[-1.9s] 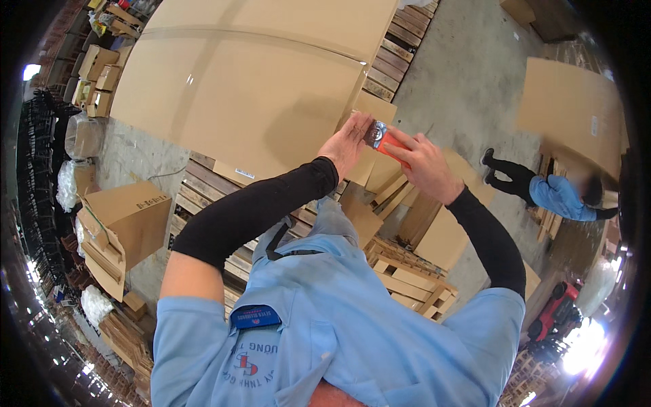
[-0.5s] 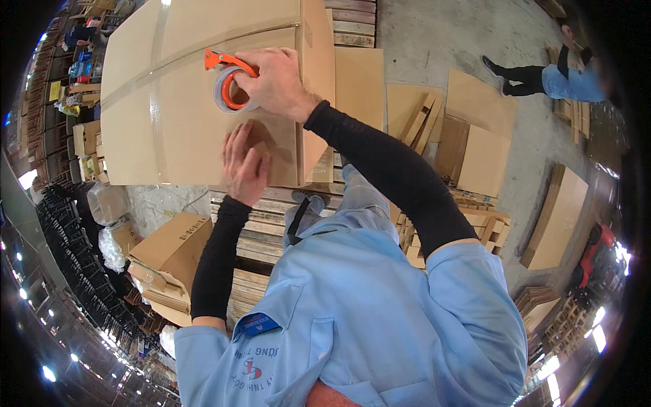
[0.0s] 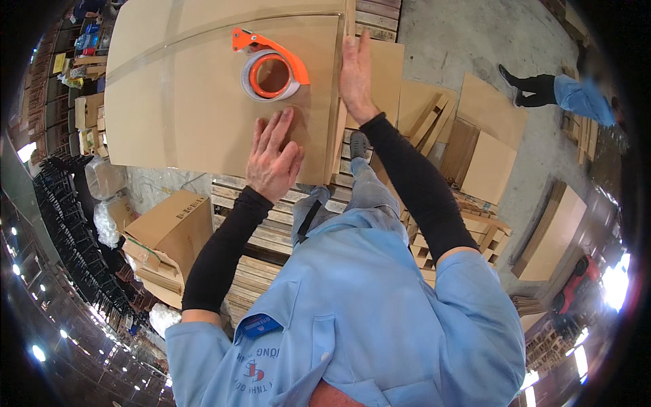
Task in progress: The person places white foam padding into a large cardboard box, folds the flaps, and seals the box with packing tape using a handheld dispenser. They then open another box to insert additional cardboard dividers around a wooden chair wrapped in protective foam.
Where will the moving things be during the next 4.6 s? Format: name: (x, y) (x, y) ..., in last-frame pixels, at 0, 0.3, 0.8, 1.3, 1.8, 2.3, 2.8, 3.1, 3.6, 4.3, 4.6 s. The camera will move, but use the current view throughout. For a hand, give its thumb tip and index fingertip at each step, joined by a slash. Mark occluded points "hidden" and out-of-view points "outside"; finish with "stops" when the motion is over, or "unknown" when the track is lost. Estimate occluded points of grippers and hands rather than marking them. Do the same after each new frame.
orange tape dispenser: (275, 63) (275, 63) (275, 63) (266, 68) (392, 3) outside outside outside outside outside outside
nearly empty white tape roll: (271, 75) (271, 75) (271, 75) (267, 85) (387, 31) outside outside outside outside outside outside
left hand: (298, 149)/(288, 153) (300, 151)/(292, 154) (299, 148)/(288, 149) (297, 144)/(282, 147) (324, 66)/(298, 53) (346, 38)/(326, 25) (343, 43)/(325, 27) (344, 43)/(326, 26) (349, 11)/outside outside outside
right hand: (341, 49)/(358, 33) (340, 57)/(353, 36) (359, 73)/(368, 65) (263, 74)/(273, 54) (389, 22)/(378, 8) outside outside outside outside outside outside

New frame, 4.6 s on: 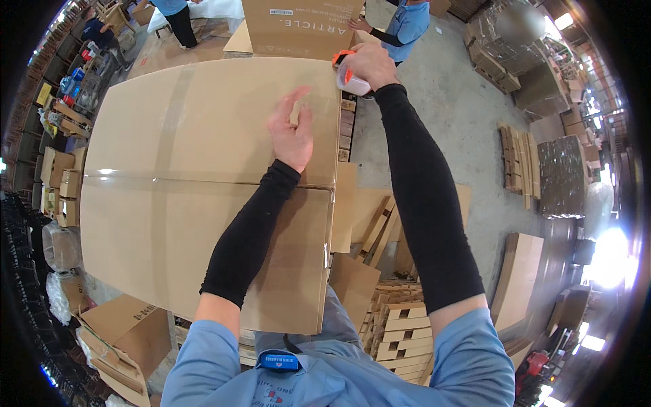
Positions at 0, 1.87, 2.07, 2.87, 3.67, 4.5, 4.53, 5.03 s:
orange tape dispenser: (346, 65) (332, 363) (326, 378) (312, 377) (358, 355) (393, 317) (393, 316) (369, 330)
nearly empty white tape roll: (354, 80) (316, 377) (311, 387) (301, 388) (357, 363) (390, 326) (390, 325) (365, 336)
right hand: (349, 55)/(355, 51) (330, 388)/(333, 369) (323, 399)/(326, 383) (313, 399)/(316, 381) (363, 361)/(359, 347) (399, 323)/(396, 311) (398, 322)/(396, 309) (373, 333)/(372, 322)

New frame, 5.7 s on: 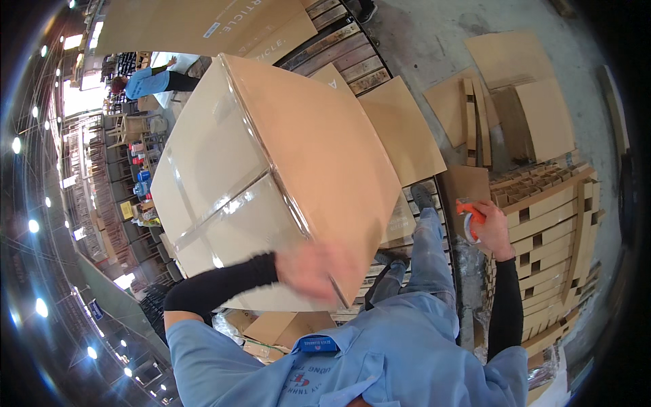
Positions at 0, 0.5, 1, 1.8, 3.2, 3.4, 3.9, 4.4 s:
orange tape dispenser: (470, 217) (478, 222) (485, 241) (242, 245) (209, 264) (204, 269) (181, 281) hidden
nearly empty white tape roll: (472, 228) (479, 234) (484, 253) (254, 251) (205, 261) (199, 265) (181, 288) hidden
left hand: (326, 280)/(342, 255) (233, 52)/(235, 53) (215, 54)/(209, 53) (236, 300)/(231, 298) (221, 284)/(224, 273) (222, 286)/(226, 274) (221, 284)/(214, 276) (230, 282)/(223, 263)
right hand: (478, 221)/(474, 206) (484, 226)/(482, 212) (490, 247)/(489, 231) (255, 264)/(246, 236) (205, 263)/(208, 259) (200, 267)/(203, 263) (177, 288)/(180, 283) (197, 278)/(197, 275)

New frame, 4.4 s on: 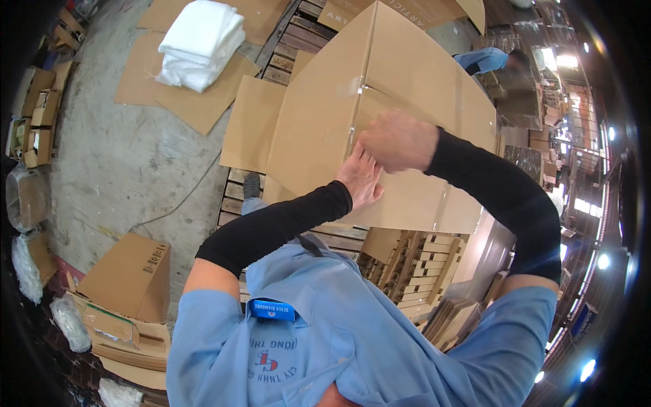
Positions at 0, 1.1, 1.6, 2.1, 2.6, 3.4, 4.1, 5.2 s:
orange tape dispenser: hidden (348, 50) (374, 35) (367, 37) (345, 45) outside (253, 226) (268, 385)
nearly empty white tape roll: hidden (353, 45) (391, 39) (377, 30) (349, 39) outside (266, 230) (296, 398)
left hand: (379, 187)/(374, 157) (406, 111)/(390, 80) (403, 106)/(390, 86) (401, 101)/(391, 86) (397, 92)/(392, 83) (399, 92)/(394, 79) (262, 228)/(257, 215) (295, 403)/(290, 399)
right hand: (385, 151)/(383, 147) (343, 38)/(340, 39) (390, 33)/(373, 34) (368, 25)/(363, 27) (337, 33)/(331, 33) outside (278, 239)/(254, 210) (263, 386)/(257, 386)

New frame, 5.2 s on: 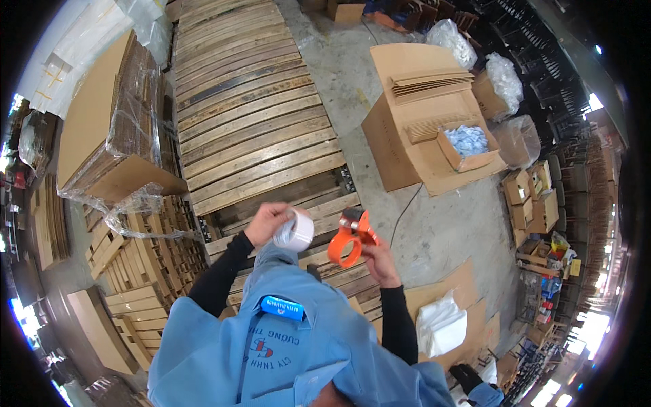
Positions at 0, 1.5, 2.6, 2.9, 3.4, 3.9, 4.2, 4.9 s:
orange tape dispenser: (352, 239) (303, 23) outside outside outside outside outside outside
nearly empty white tape roll: (294, 230) (194, 45) outside outside outside outside outside outside
left hand: (287, 213)/(297, 213) (191, 47)/(179, 47) outside outside outside outside outside outside
right hand: (366, 245)/(364, 225) (305, 26)/(304, 27) outside outside outside outside outside outside

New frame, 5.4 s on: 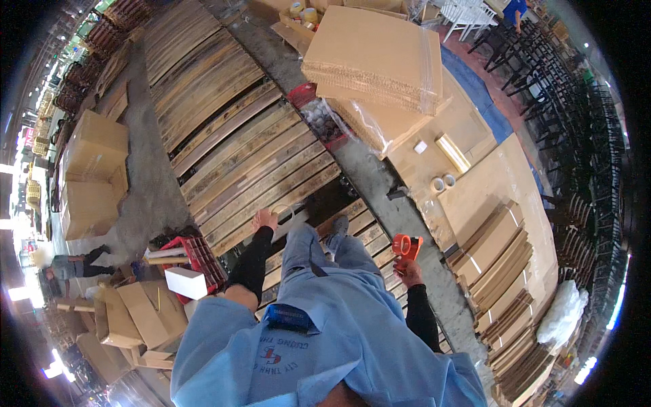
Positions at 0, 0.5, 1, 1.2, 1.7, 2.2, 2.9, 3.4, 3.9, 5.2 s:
orange tape dispenser: (407, 247) (418, 259) (374, 224) (361, 218) (375, 243) (378, 265) (382, 259) (383, 262) (427, 226) (429, 305)
nearly empty white tape roll: (298, 221) (298, 141) hidden hidden hidden hidden hidden hidden hidden hidden
full clear tape roll: (437, 185) (437, 185) (437, 185) (437, 185) (437, 185) (437, 185) (434, 171) (434, 152) (441, 179) (456, 291)
left hand: (273, 216)/(268, 215) (292, 141)/(286, 138) (308, 122)/(305, 122) (307, 152)/(305, 148) (354, 183)/(352, 177) (425, 193)/(426, 193) (438, 169)/(436, 170) (434, 139)/(434, 148) (440, 157)/(439, 173) (484, 285)/(486, 284)
right hand: (403, 262)/(399, 259) (405, 270)/(405, 267) (364, 231)/(361, 229) (354, 225)/(350, 223) (369, 249)/(369, 246) (376, 266)/(374, 264) (380, 260)/(377, 257) (378, 261)/(377, 259) (423, 224)/(422, 221) (434, 301)/(447, 296)

